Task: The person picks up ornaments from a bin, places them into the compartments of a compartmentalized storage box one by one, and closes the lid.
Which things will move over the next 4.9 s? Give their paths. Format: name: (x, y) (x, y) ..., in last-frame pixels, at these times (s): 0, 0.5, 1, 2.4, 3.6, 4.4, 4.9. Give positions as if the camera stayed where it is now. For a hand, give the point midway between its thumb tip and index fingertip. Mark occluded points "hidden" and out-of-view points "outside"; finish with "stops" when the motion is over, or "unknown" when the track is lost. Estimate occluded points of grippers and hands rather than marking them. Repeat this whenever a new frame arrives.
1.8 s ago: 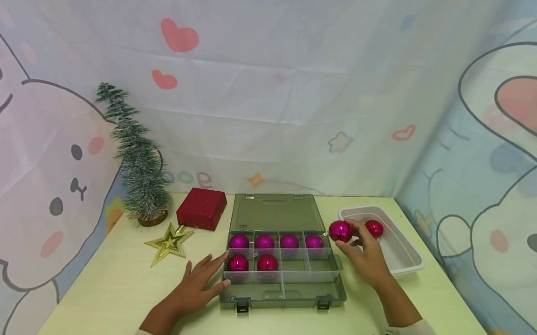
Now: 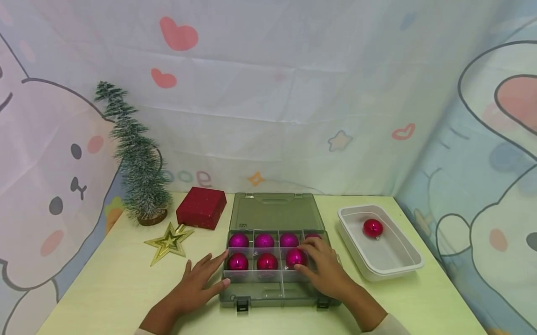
right hand: (292, 251) (304, 244) (331, 231) (357, 222) (356, 226) (359, 224) (360, 222)

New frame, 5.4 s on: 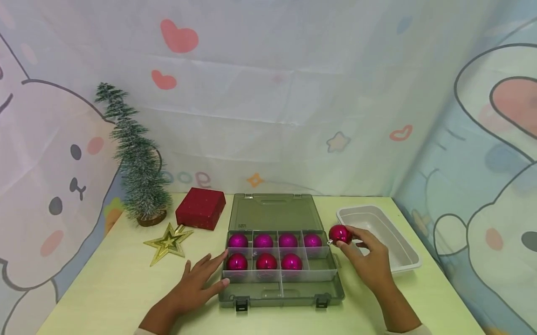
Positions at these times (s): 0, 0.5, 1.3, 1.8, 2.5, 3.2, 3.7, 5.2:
shiny red ball ornament: (340, 235) (327, 250) (319, 261) (316, 265) (317, 251) stops
right hand: (335, 231) (321, 242) (315, 250) (315, 249) (319, 233) stops

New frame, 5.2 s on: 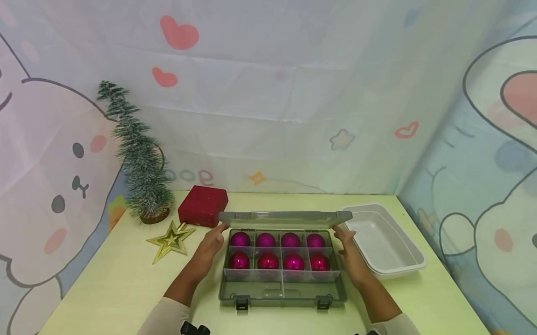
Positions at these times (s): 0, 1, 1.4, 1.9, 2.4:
left hand: (227, 225) (227, 237) (231, 255) (239, 269) (242, 273)

